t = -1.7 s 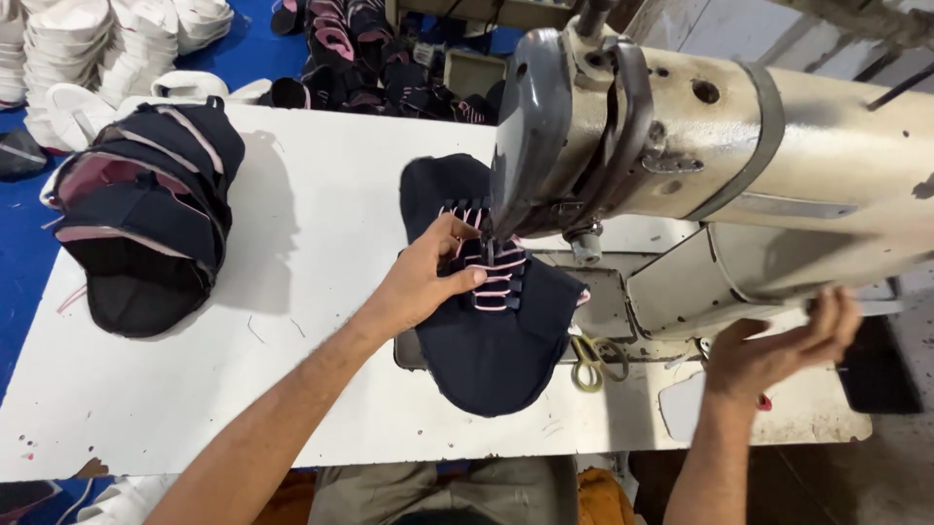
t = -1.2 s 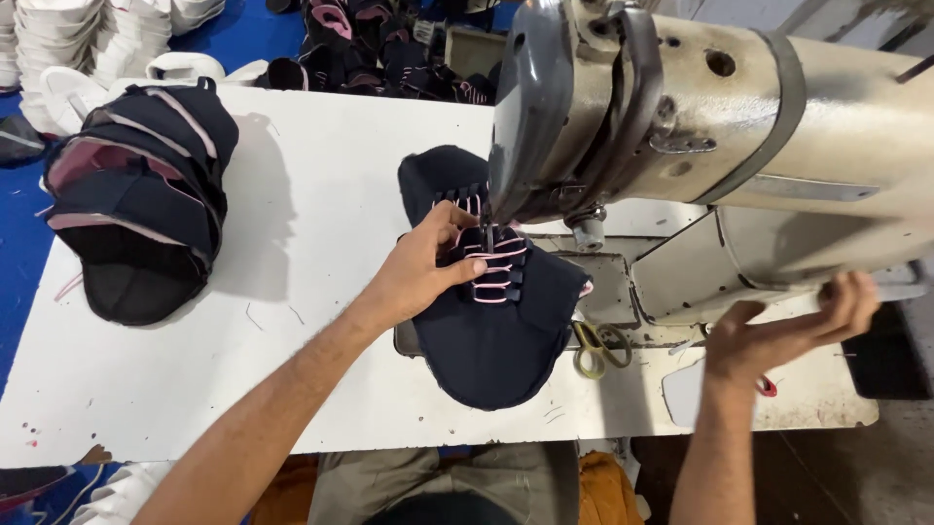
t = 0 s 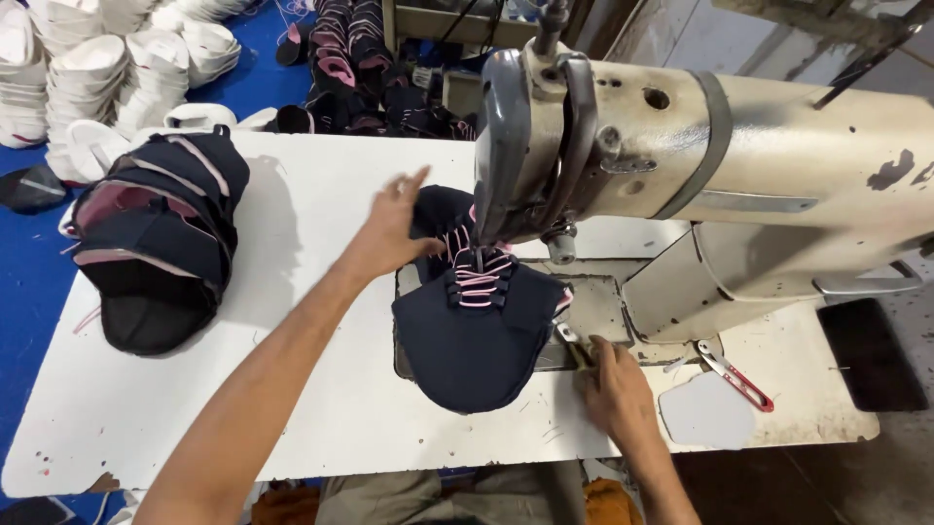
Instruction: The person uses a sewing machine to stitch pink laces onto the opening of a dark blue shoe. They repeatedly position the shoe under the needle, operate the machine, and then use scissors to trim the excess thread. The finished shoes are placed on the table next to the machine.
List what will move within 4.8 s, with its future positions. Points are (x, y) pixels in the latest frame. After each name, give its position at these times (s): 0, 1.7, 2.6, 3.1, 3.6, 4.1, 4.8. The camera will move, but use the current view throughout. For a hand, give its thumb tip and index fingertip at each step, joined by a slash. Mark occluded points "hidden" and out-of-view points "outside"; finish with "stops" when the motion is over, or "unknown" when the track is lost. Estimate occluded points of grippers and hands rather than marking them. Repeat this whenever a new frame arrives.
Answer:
navy shoe upper with pink laces: (476, 332) (481, 326) (352, 247) (430, 230) stops
navy shoe upper with pink laces: (152, 296) (152, 296) (152, 296) (125, 293) (421, 430) (446, 445) (457, 449)
scissors with olive-yellow handles: (578, 350) (538, 339) stops
left hand: (440, 244)/(425, 172) (474, 371)/(482, 374) (315, 250)/(316, 249) (222, 286)/(152, 278) (366, 400)/(378, 382) (405, 414)/(408, 391) (458, 420)/(458, 410)

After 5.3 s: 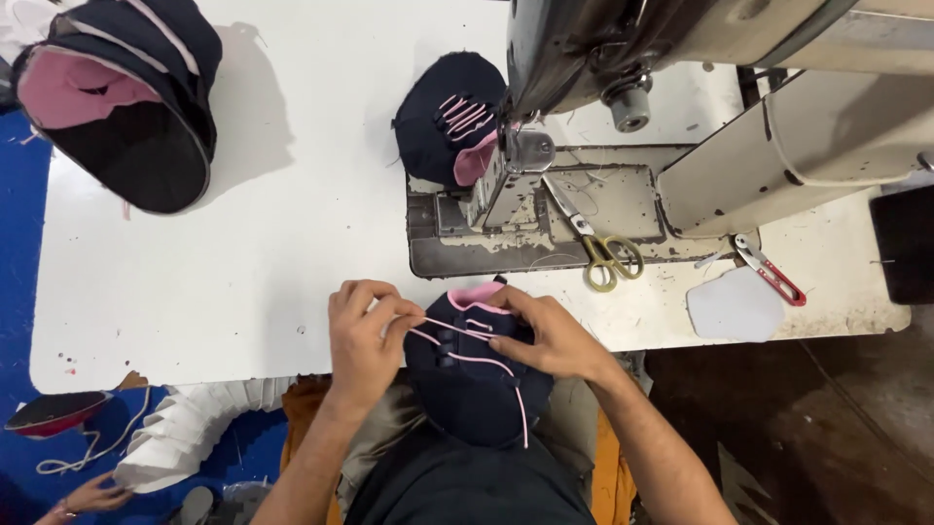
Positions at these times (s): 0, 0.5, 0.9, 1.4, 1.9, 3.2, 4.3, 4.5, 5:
navy shoe upper with pink laces: (474, 365) (432, 296) (460, 350) (467, 313) (463, 314) (448, 286) (443, 320) (436, 321) (449, 329)
left hand: (421, 317)/(415, 315) outside/(591, 522) (325, 172)/(326, 172) (432, 319)/(424, 316) (430, 311)/(422, 312) (478, 333)/(474, 328) (410, 288)/(408, 278) (405, 307)/(399, 305) (434, 296)/(430, 281)
right hand: (493, 347)/(485, 312) (461, 283)/(471, 246) (480, 352)/(490, 277) (484, 326)/(511, 278) (477, 330)/(506, 285) (468, 300)/(500, 256) (464, 333)/(486, 286) (461, 337)/(483, 288) (467, 347)/(480, 296)

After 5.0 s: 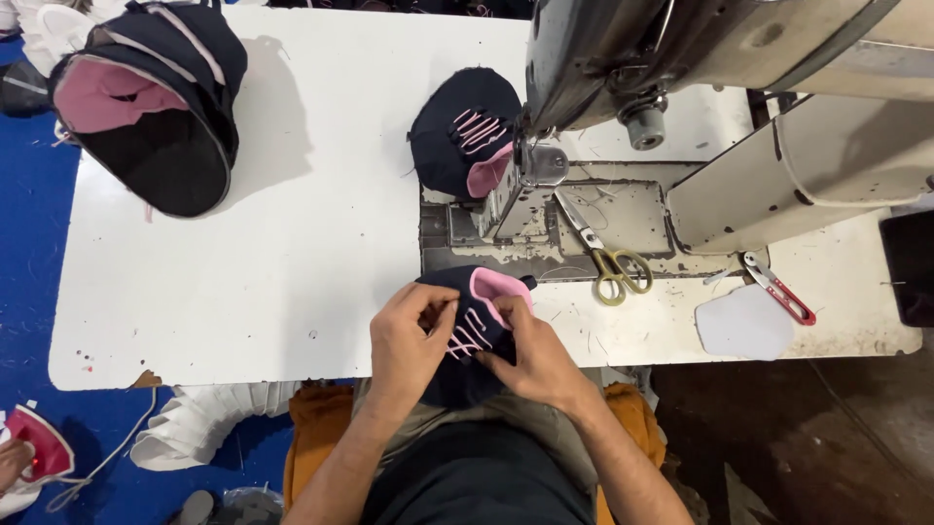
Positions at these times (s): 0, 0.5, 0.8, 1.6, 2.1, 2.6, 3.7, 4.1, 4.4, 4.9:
navy shoe upper with pink laces: (470, 335) (469, 340) (466, 303) (461, 316) (457, 312) (458, 306) (425, 349) (486, 374) (490, 395) (496, 398)
left hand: (453, 304)/(449, 290) (432, 293)/(428, 293) (519, 373)/(516, 371) (502, 355)/(498, 349) (486, 361)/(489, 354) (467, 362)/(482, 344) (522, 391)/(526, 385) (479, 338)/(474, 330) (484, 354)/(471, 346) (487, 353)/(476, 346)
right hand: (482, 356)/(495, 307) (485, 358)/(497, 307) (496, 341)/(505, 269) (505, 306)/(504, 291) (498, 312)/(498, 290) (502, 358)/(492, 267) (491, 320)/(482, 297) (510, 328)/(492, 300) (508, 344)/(493, 315) (500, 357)/(503, 347)

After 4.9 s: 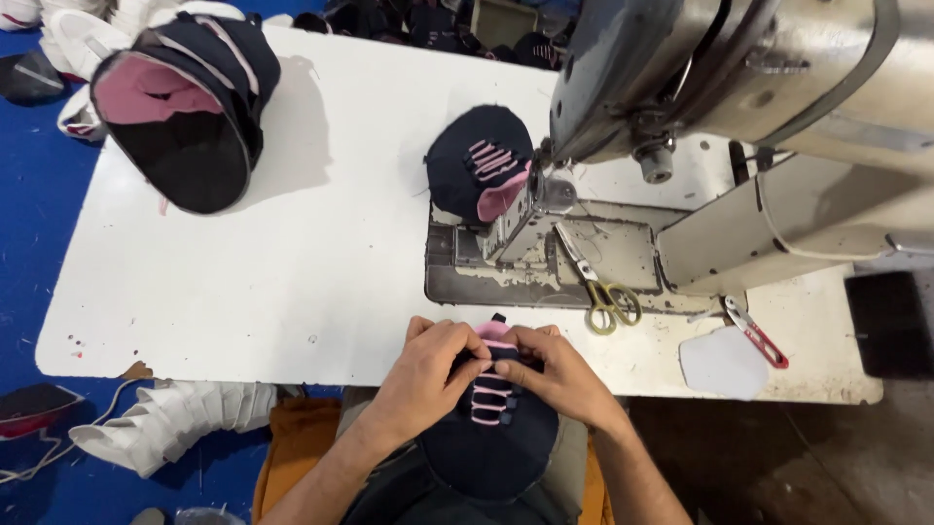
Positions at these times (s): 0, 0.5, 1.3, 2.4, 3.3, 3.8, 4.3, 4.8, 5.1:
navy shoe upper with pink laces: (490, 408) (487, 402) (485, 404) (485, 403) (492, 376) (535, 273) (533, 253) stops
left hand: (485, 363)/(476, 355) (471, 355)/(472, 337) (487, 377)/(490, 341) (490, 367)/(490, 339) (494, 340)/(482, 315) (528, 213)/(522, 202) (517, 193)/(514, 177) (519, 187)/(517, 168) (513, 187)/(509, 174)
right hand: (496, 369)/(499, 360) (507, 370)/(496, 352) (505, 369)/(501, 355) (503, 368)/(501, 354) (510, 338)/(508, 324) (552, 206)/(551, 167) (547, 187)/(535, 176) (574, 191)/(573, 180) (822, 224)/(881, 201)

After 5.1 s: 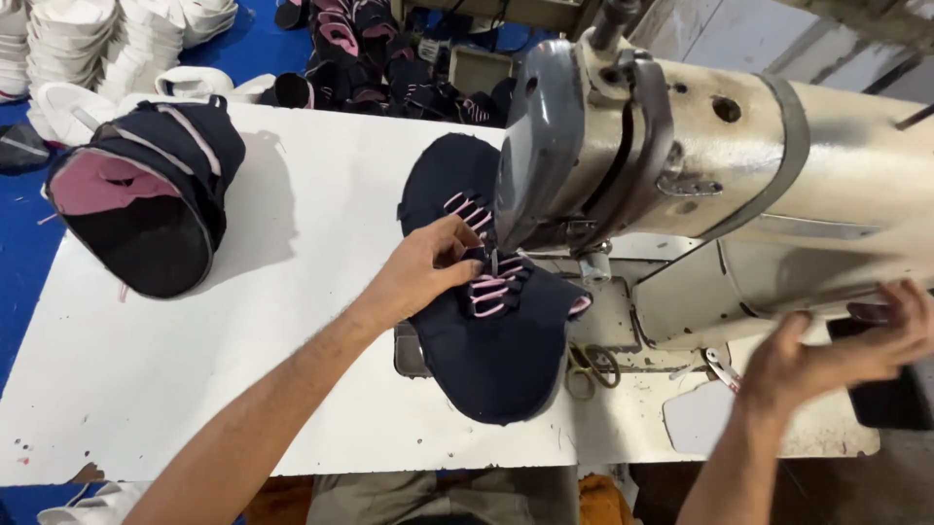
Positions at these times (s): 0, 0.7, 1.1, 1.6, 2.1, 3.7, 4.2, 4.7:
navy shoe upper with pink laces: (450, 187) (450, 187) (453, 234) (489, 122) (451, 90) hidden hidden hidden
navy shoe upper with pink laces: (493, 332) (494, 334) (490, 339) (490, 339) (490, 339) (398, 342) (434, 261) (434, 261)
navy shoe upper with pink laces: (128, 219) (128, 219) (128, 219) (128, 219) (128, 219) (128, 219) (128, 219) (149, 328)
stack of navy shoe uppers: (153, 178) (153, 178) (153, 178) (153, 178) (153, 178) (153, 178) (153, 178) (175, 275)
scissors with olive-yellow handles: (587, 363) (587, 363) (578, 376) (590, 391) (592, 376) (556, 357) stops
left hand: (477, 270)/(474, 254) (479, 268)/(473, 250) (496, 220)/(489, 147) (523, 154)/(483, 112) (447, 144)/(393, 94) (367, 365)/(361, 362) (310, 201)/(255, 189) (200, 318)/(175, 307)
right hand: (790, 301)/(844, 287) (764, 290)/(843, 301) (586, 386)/(596, 346) (599, 394)/(569, 382) (565, 362)/(556, 341) (902, 361)/(902, 338) unknown

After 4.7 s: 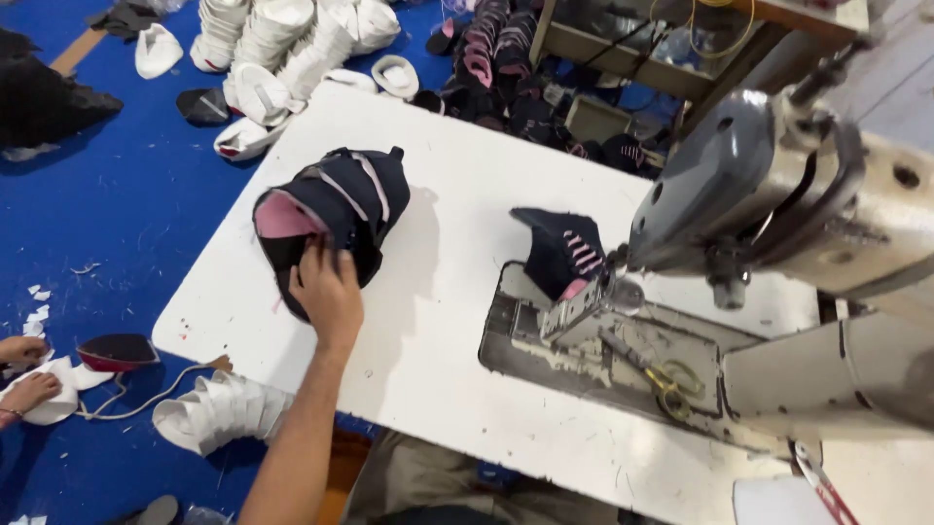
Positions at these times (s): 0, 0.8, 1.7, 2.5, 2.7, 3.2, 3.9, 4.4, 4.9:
navy shoe upper with pink laces: (309, 248) (531, 437) (544, 437) stops
stack of navy shoe uppers: (339, 211) (368, 205) stops
left hand: (344, 253)/(326, 239) (477, 412)/(469, 384) (540, 421)/(541, 413) (497, 385)/(494, 382) (501, 400)/(500, 398) (508, 407)/(506, 403) stops

